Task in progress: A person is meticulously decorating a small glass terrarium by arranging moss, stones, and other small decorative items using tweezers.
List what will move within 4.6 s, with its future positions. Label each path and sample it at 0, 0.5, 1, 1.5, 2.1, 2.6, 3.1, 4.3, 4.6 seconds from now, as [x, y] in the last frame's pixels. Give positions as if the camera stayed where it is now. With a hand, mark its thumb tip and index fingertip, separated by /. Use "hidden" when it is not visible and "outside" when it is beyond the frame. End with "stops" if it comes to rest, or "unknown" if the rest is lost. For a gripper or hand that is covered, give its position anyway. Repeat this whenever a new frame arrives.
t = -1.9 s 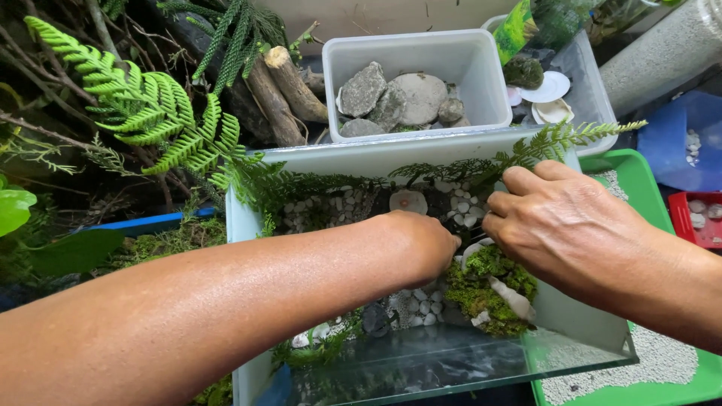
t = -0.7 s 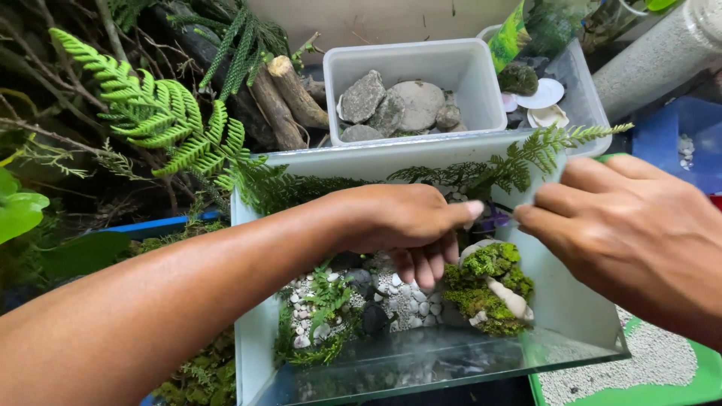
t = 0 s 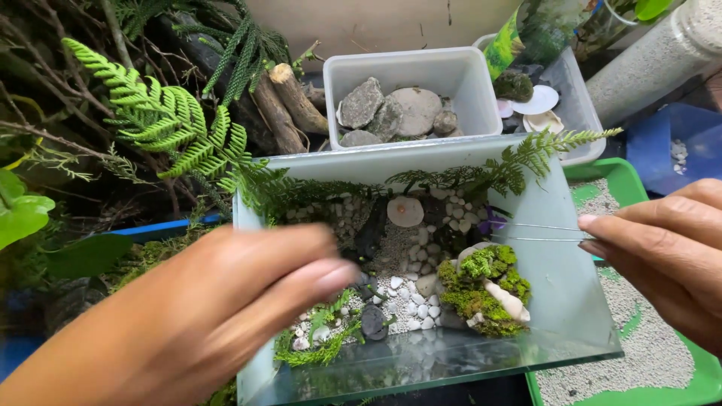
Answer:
metal tweezers: [547, 232] [514, 250] [504, 255] [507, 256] [509, 258] [508, 257] [507, 259] [496, 261] [491, 261]
small green moss clump: hidden hidden hidden hidden [156, 393] [129, 342] [171, 290] [170, 279] [164, 279]
left hand: [351, 269]/[278, 309] [148, 331]/[135, 291] [173, 387]/[158, 351] [194, 398]/[169, 370] [178, 395]/[162, 378] [124, 345]/[132, 312] [173, 288]/[181, 274] [175, 263]/[197, 237] [181, 272]/[180, 260]
right hand: [591, 256]/[582, 219] [549, 263]/[547, 239] [543, 264]/[537, 243] [544, 267]/[540, 246] [549, 268]/[537, 247] [541, 263]/[534, 249] [535, 264]/[531, 253] [534, 266]/[525, 251] [532, 270]/[525, 251]

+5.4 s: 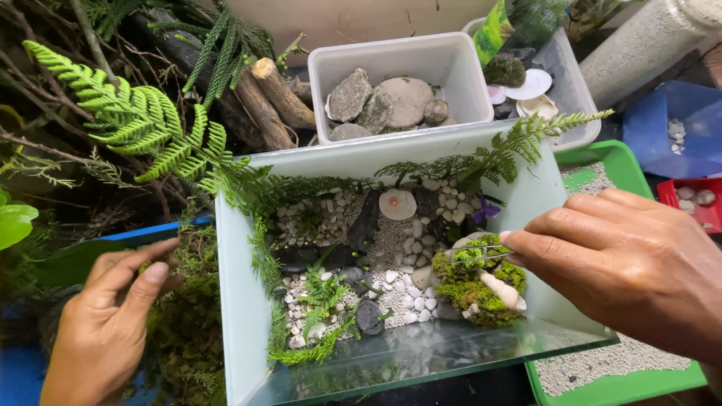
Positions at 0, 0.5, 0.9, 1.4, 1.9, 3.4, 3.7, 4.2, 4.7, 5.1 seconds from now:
metal tweezers: [479, 253] [475, 250] [494, 244] [523, 219] [495, 202] [481, 211] [491, 206] [485, 207] [482, 211] [489, 208]
small green moss clump: [153, 271] [148, 287] [255, 260] [417, 198] [438, 203] stops
left hand: [160, 269]/[172, 247] [120, 278]/[155, 263] [247, 259]/[275, 227] [412, 213]/[440, 179] [436, 219]/[448, 194] [431, 221]/[445, 201] [430, 213]/[443, 192] [431, 212]/[448, 192] [430, 222]/[445, 200] [424, 216]/[439, 189]
right hand: [521, 254]/[514, 242] [523, 252]/[511, 238] [541, 250]/[529, 228] [574, 240]/[567, 207] [538, 224]/[535, 197] [515, 224]/[519, 210] [526, 222]/[533, 209] [518, 226]/[525, 214] [515, 228]/[521, 218] [525, 230]/[531, 211]

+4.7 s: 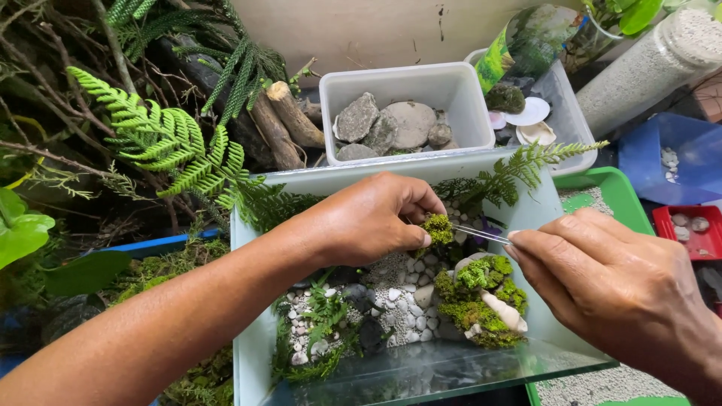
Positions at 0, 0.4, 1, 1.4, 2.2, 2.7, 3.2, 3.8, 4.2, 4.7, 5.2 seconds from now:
metal tweezers: [481, 233] [488, 232] [470, 242] [459, 245] [462, 244] [463, 238] [473, 246] [471, 256] stops
small green moss clump: [438, 229] [435, 227] [431, 241] [431, 248] [432, 242] [433, 239] [431, 244] stops
left hand: [431, 242]/[445, 221] [425, 237]/[439, 210] [421, 250]/[437, 210] [419, 257]/[438, 213] [419, 251]/[440, 212] [421, 250]/[436, 206] [421, 255]/[438, 238] [419, 257]/[440, 244] [430, 263]/[446, 242] [433, 271]/[439, 249] [435, 264]/[437, 248]
right hand: [512, 251]/[518, 242] [521, 254]/[527, 236] [543, 256]/[503, 228] [526, 248]/[493, 229] [518, 260]/[493, 237] [523, 256]/[500, 237] [545, 266]/[512, 236] [550, 274]/[508, 242] [539, 268]/[502, 241] [536, 269]/[506, 248] [536, 274]/[500, 250]

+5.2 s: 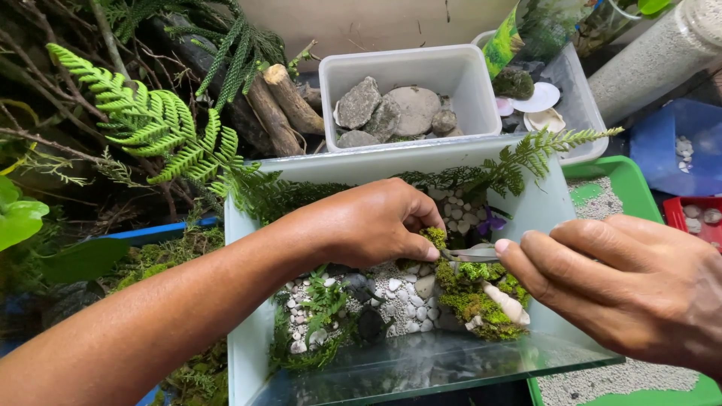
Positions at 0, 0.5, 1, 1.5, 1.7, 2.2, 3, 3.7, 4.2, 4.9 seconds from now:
metal tweezers: [472, 253] [476, 251] [469, 247] [479, 244] [481, 241] [477, 232] hidden hidden hidden hidden
small green moss clump: [434, 239] [433, 241] [434, 241] [440, 238] [445, 236] [453, 233] [452, 239] [452, 244] [453, 246] hidden
left hand: [438, 257]/[440, 240] [437, 258]/[437, 244] [438, 261]/[441, 248] [434, 267]/[439, 230] [429, 262]/[434, 233] [379, 257]/[401, 262] [397, 278]/[411, 272] [395, 279]/[409, 271] [394, 277]/[406, 273] [396, 285]/[429, 266]
right hand: [544, 270]/[507, 245] [560, 280]/[517, 237] [541, 254]/[505, 232] [546, 255]/[520, 237] [546, 259]/[520, 233] [511, 231]/[517, 236] [486, 239]/[493, 254] [489, 240]/[492, 255] [501, 235]/[500, 253] [504, 234]/[504, 254]

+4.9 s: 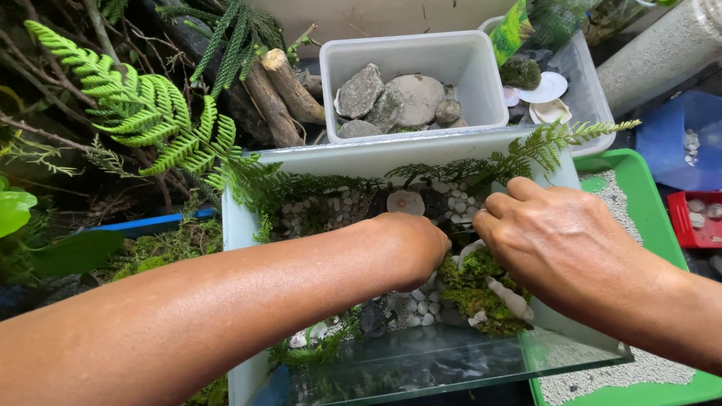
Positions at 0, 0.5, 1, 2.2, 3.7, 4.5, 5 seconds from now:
metal tweezers: hidden hidden hidden hidden hidden [502, 220] [530, 269]
left hand: [400, 278]/[433, 259] [395, 281]/[441, 251] [397, 284]/[444, 251] [397, 278]/[423, 267] [403, 285]/[434, 264] [440, 269]/[447, 238] [446, 243]/[460, 229]
right hand: [513, 228]/[513, 248] [499, 228]/[501, 245] [499, 225]/[502, 244] [502, 229]/[502, 246] [510, 227]/[508, 246] [561, 232]/[540, 210] [574, 288]/[572, 257]

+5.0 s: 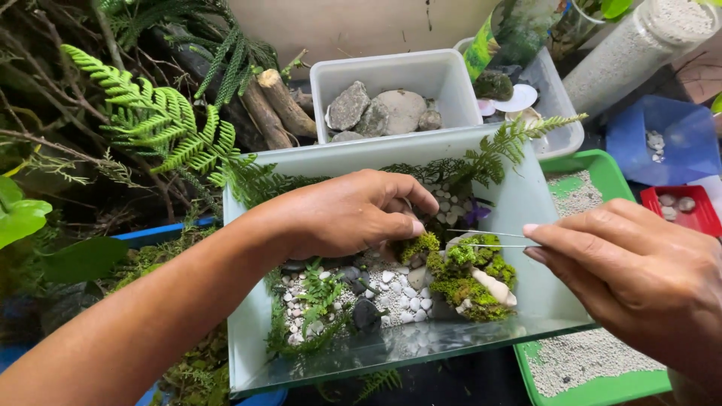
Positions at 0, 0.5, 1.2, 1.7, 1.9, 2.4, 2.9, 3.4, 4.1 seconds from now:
metal tweezers: [493, 239] [471, 238] [466, 238] [446, 244] [441, 246] [433, 249] [439, 237] [451, 224] [444, 223]
small green moss clump: [420, 247] [418, 244] [417, 240] [406, 257] [406, 259] [406, 261] [406, 246] [411, 228] [410, 231]
left hand: [420, 225]/[436, 216] [420, 212]/[441, 209] [412, 251]/[436, 194] [403, 275]/[431, 200] [401, 275]/[431, 200] [400, 275]/[432, 201] [407, 269]/[431, 197] [406, 238]/[417, 217] [410, 240]/[418, 227]
right hand: [531, 253]/[527, 224] [509, 249]/[504, 227] [507, 255]/[505, 231] [513, 237]/[482, 228] [496, 247]/[469, 232] [466, 254]/[457, 238] [472, 247]/[465, 232] [490, 231]/[484, 219] [487, 232]/[478, 220]

